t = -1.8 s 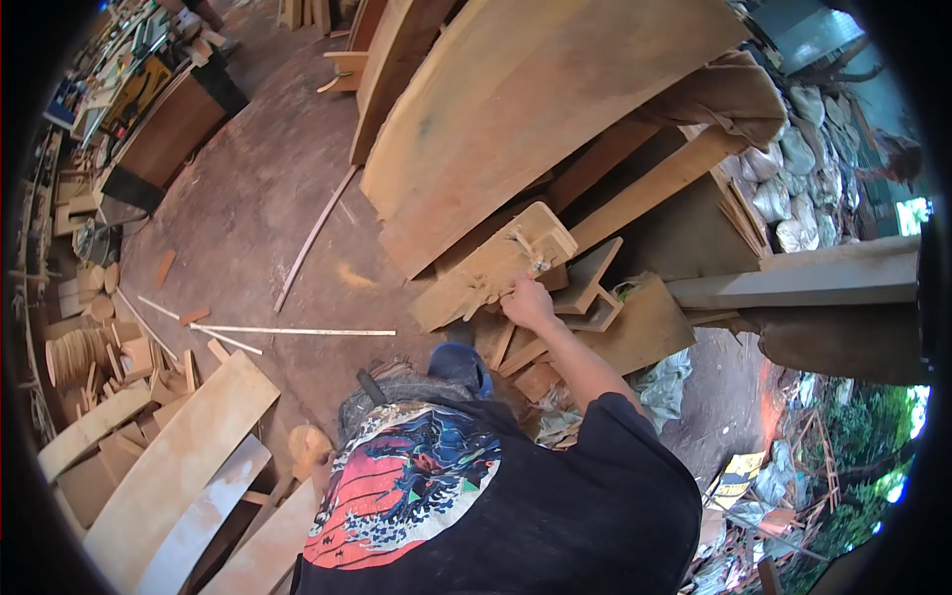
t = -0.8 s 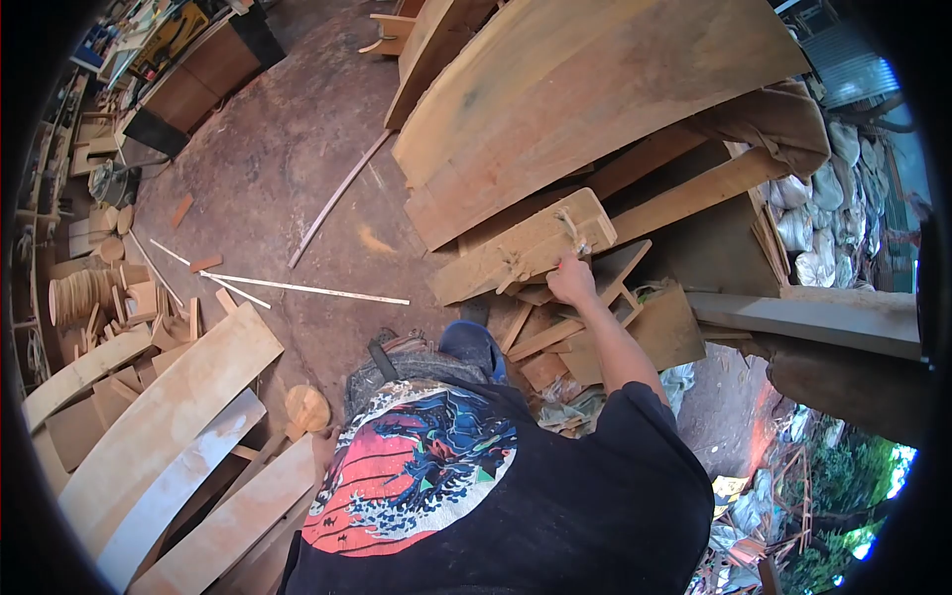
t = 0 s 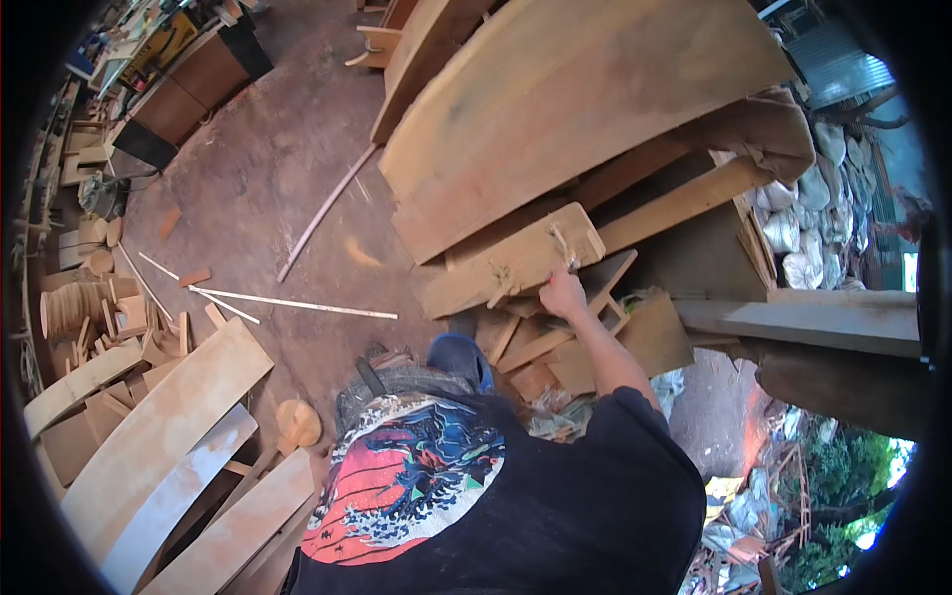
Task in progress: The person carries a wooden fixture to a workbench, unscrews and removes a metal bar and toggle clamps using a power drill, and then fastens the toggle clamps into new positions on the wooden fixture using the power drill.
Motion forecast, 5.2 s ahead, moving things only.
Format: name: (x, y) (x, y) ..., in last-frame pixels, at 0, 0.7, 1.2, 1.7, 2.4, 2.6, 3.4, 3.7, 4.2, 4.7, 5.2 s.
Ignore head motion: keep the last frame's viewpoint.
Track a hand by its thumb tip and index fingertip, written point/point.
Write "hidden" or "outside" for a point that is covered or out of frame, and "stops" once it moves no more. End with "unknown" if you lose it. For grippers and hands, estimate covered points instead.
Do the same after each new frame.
wooden fixture with green metal bar: hidden (123, 47) (123, 47) (123, 47) (123, 47) (123, 47) (133, 35) (139, 18) outside outside outside
red-handled toggle clamp: hidden hidden hidden hidden (108, 35) (108, 35) (115, 29) hidden outside outside outside
left hand: (333, 443)/(335, 444) (342, 450)/(343, 452) (243, 381)/(249, 384) (178, 332)/(185, 329) (125, 196)/(129, 197) (120, 173)/(124, 174) (116, 57)/(127, 51) (117, 43)/(126, 37) (141, 20)/(148, 11) outside outside
right hand: (548, 289)/(551, 278) (579, 251)/(592, 243) (395, 285)/(408, 279) (272, 199)/(283, 202) (144, 77)/(154, 81) (136, 50)/(152, 57) (149, 18)/(156, 18) outside outside outside outside

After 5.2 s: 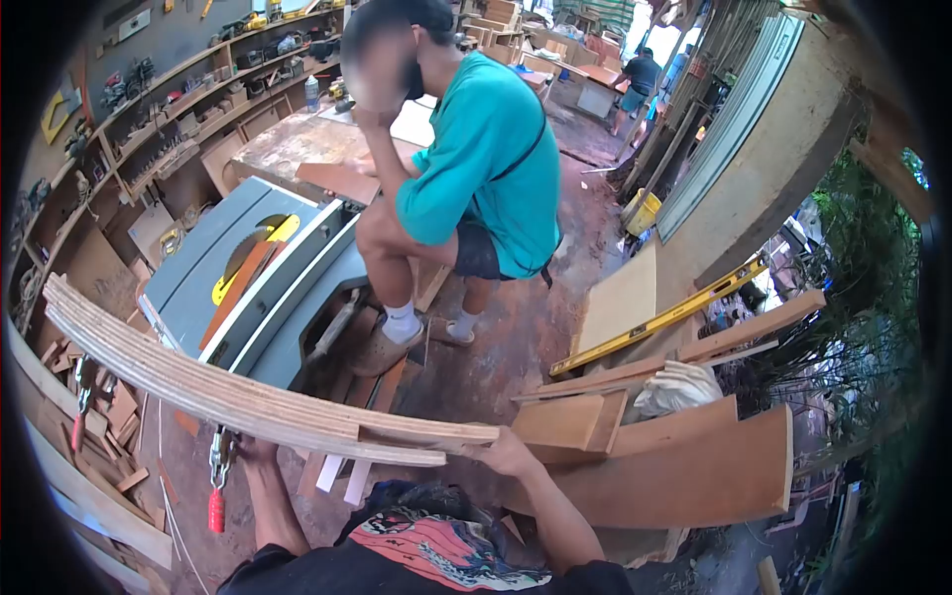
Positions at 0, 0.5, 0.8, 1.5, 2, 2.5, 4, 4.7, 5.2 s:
wooden fixture with green metal bar: (253, 402) (284, 451) (282, 477) (254, 385) (404, 183) (490, 145) (489, 111) (490, 103) (490, 103)
red-handled toggle clamp: (219, 469) (285, 526) (318, 557) (259, 445) (397, 193) (490, 131) (485, 104) stops
left hand: (223, 434)/(235, 397) (234, 472)/(234, 443) (259, 523)/(252, 497) (233, 401)/(235, 385) (370, 191)/(371, 189) (476, 148)/(472, 153) (497, 106)/(489, 108) (506, 112)/(488, 105) (524, 82)/(509, 71)
right hand: (457, 451)/(453, 435) (463, 399)/(451, 390) (462, 381)/(435, 368) (534, 310)/(536, 300) (549, 221)/(524, 225) (582, 177)/(577, 181) (523, 95)/(521, 93) (522, 58)/(528, 52) (534, 56)/(542, 47)

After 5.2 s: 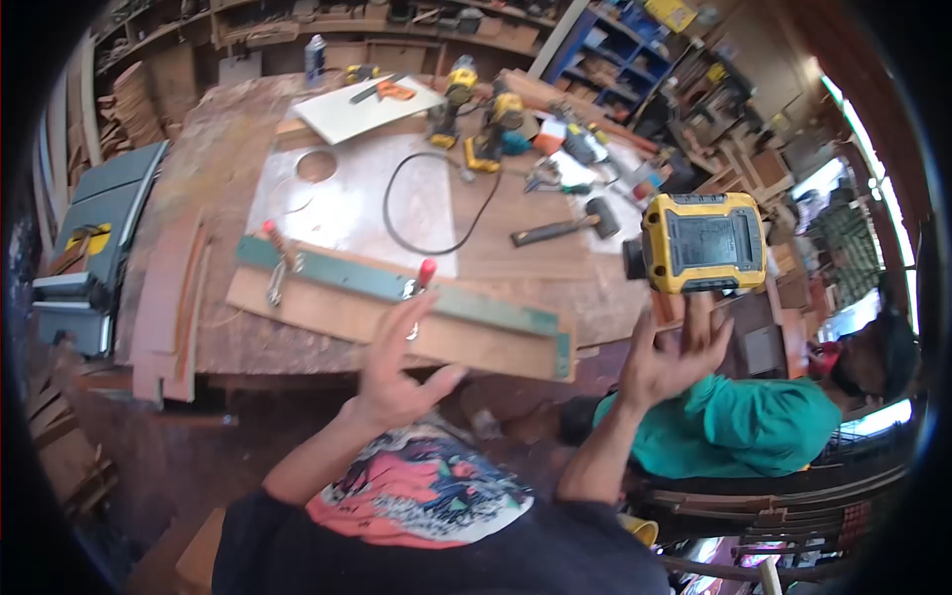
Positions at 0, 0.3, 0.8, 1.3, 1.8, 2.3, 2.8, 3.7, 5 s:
wooden fixture with green metal bar: (402, 309) (402, 309) (402, 309) (402, 309) (402, 309) (402, 309) (406, 302) (403, 304) (432, 299)
grey and yellow cordless drill: (699, 245) (591, 306) (509, 346) (528, 368) (541, 326) (483, 298) (489, 295) (485, 293) (525, 272)
left hand: (451, 371)/(427, 301) (495, 419)/(458, 306) (508, 406)/(502, 353) (516, 388)/(546, 391) (356, 332)/(350, 312) (404, 311)/(408, 270) (408, 302)/(425, 268) (408, 302)/(422, 271) (403, 295)/(420, 267)
right hand: (646, 305)/(701, 301) (579, 271)/(595, 260) (492, 335)/(489, 338) (552, 359)/(510, 330) (526, 327)/(531, 311) (464, 306)/(476, 313) (472, 312)/(488, 308) (470, 306)/(485, 299) (504, 284)/(503, 269)

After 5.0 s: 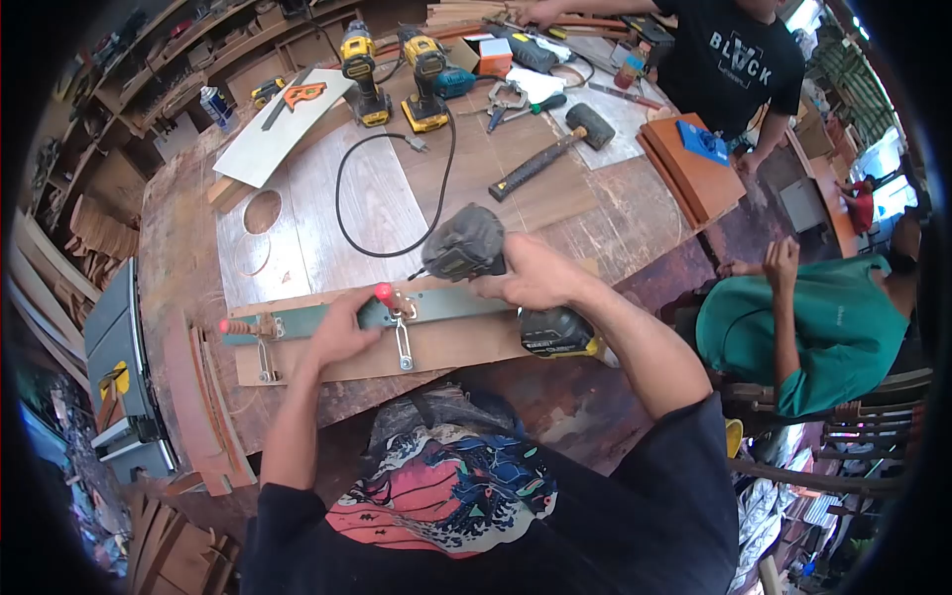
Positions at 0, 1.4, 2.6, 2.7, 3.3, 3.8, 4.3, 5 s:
wooden fixture with green metal bar: (409, 324) (415, 332) (420, 334) (421, 332) (418, 335) (424, 325) (386, 330) (368, 331)
grey and yellow cordless drill: (494, 268) (450, 280) (445, 283) (450, 279) (444, 283) (477, 216) (513, 294) (415, 339)
left hand: (381, 325)/(388, 287) (413, 329)/(399, 296) (413, 330)/(399, 298) (415, 330)/(401, 298) (414, 331)/(409, 291) (402, 328)/(408, 286) (417, 303)/(432, 291) (370, 310)/(377, 281)
right hand: (476, 288)/(472, 264) (458, 302)/(462, 270) (460, 305)/(465, 269) (463, 304)/(469, 270) (461, 306)/(465, 273) (476, 250)/(483, 215) (497, 318)/(493, 283) (397, 366)/(427, 338)

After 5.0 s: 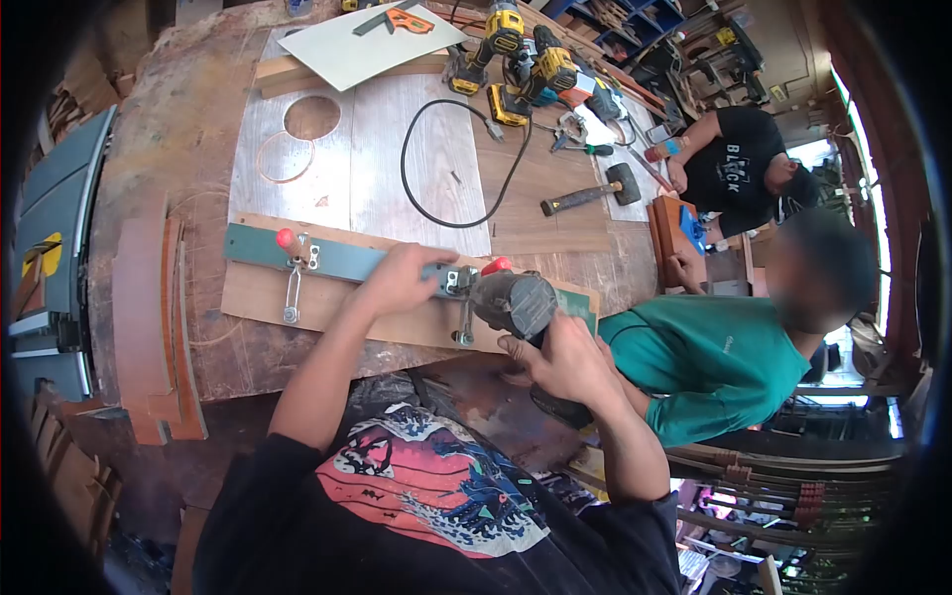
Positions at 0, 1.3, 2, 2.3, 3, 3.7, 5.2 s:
wooden fixture with green metal bar: (409, 295) (377, 281) (377, 283) (373, 282) (379, 281) (437, 293) (367, 293)
red-handled toggle clamp: (466, 290) (466, 290) (466, 290) (466, 290) (471, 301) (489, 254) (477, 201)
grey and yellow cordless drill: (530, 324) (539, 316) (502, 295) (502, 287) (562, 305) (608, 362) (358, 276)
left hand: (441, 277)/(456, 250) (448, 286)/(449, 277) (435, 287)/(452, 268) (436, 289)/(449, 272) (470, 268)/(470, 262) (491, 224)/(485, 225) (301, 306)/(288, 252)
right hand: (511, 346)/(533, 326) (515, 337)/(528, 300) (482, 312)/(516, 289) (482, 305)/(511, 279) (537, 323)/(549, 290) (593, 364)/(600, 346) (337, 304)/(361, 256)

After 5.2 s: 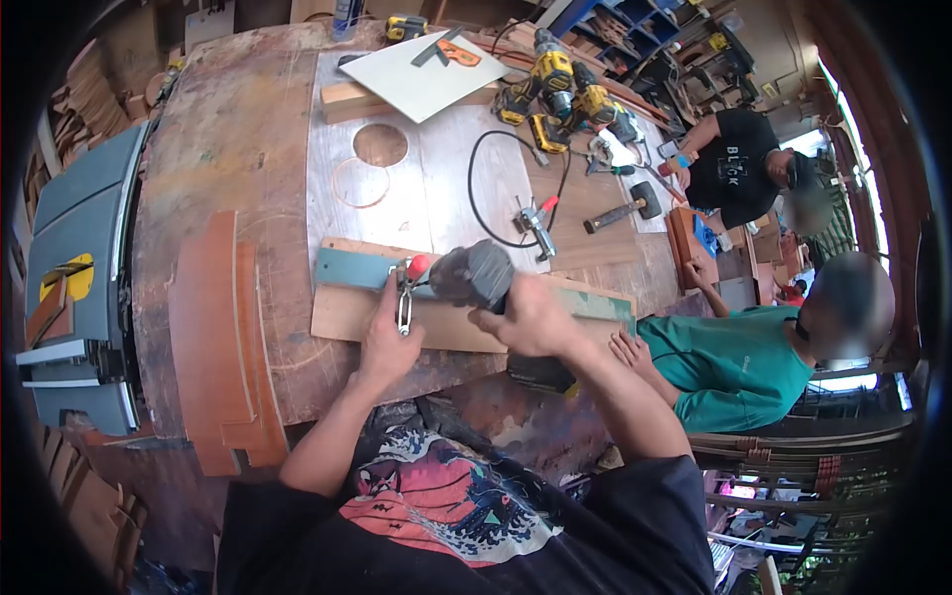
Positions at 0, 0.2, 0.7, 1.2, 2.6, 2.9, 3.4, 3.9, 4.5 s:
wooden fixture with green metal bar: (454, 309) (457, 315) (464, 314) (459, 315) (478, 319) (481, 319) (485, 316) (483, 314) (498, 316)
grey and yellow cordless drill: (488, 293) (492, 292) (481, 285) (480, 283) (481, 266) (486, 267) (481, 266) stops
left hand: (412, 323)/(392, 273) (410, 318)/(390, 268) (412, 321)/(389, 274) (410, 322)/(390, 275) (415, 328)/(392, 272) (414, 330)/(390, 274) (415, 327)/(392, 270) (419, 325)/(396, 271) (428, 286)/(400, 223)
right hand: (475, 317)/(484, 276) (479, 315)/(489, 274) (487, 315)/(490, 269) (499, 310)/(500, 256) (494, 294)/(498, 255) (500, 296)/(503, 253) (496, 294)/(495, 245) stops

